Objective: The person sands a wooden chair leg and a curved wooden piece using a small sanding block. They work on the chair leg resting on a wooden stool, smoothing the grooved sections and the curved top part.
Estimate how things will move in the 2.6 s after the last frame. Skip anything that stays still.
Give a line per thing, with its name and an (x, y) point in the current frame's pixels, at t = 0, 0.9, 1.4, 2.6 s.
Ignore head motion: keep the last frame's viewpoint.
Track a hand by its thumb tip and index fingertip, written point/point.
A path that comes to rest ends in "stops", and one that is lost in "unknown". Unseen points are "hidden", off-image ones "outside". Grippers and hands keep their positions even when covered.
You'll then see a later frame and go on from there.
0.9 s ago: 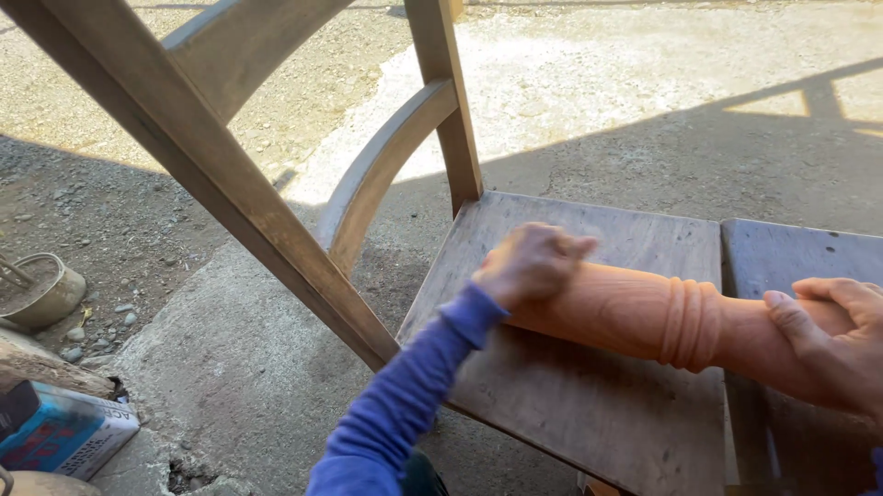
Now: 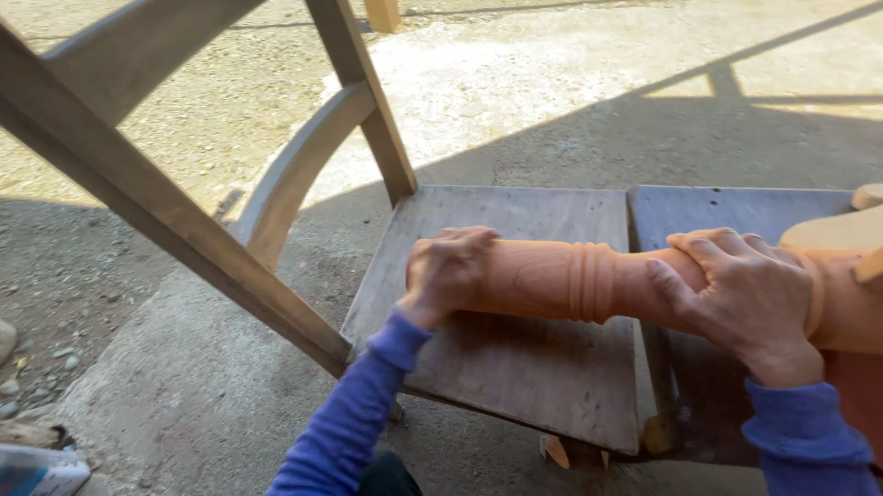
small piece of sandpaper: hidden (508, 257) (574, 243) (609, 241)
left hand: (488, 236)/(496, 237) (603, 236)/(584, 253) (569, 268)/(569, 242) (620, 248)/(603, 250)
right hand: (661, 266)/(685, 248) (637, 301)/(636, 257) (640, 308)/(643, 252) (640, 321)/(672, 254)

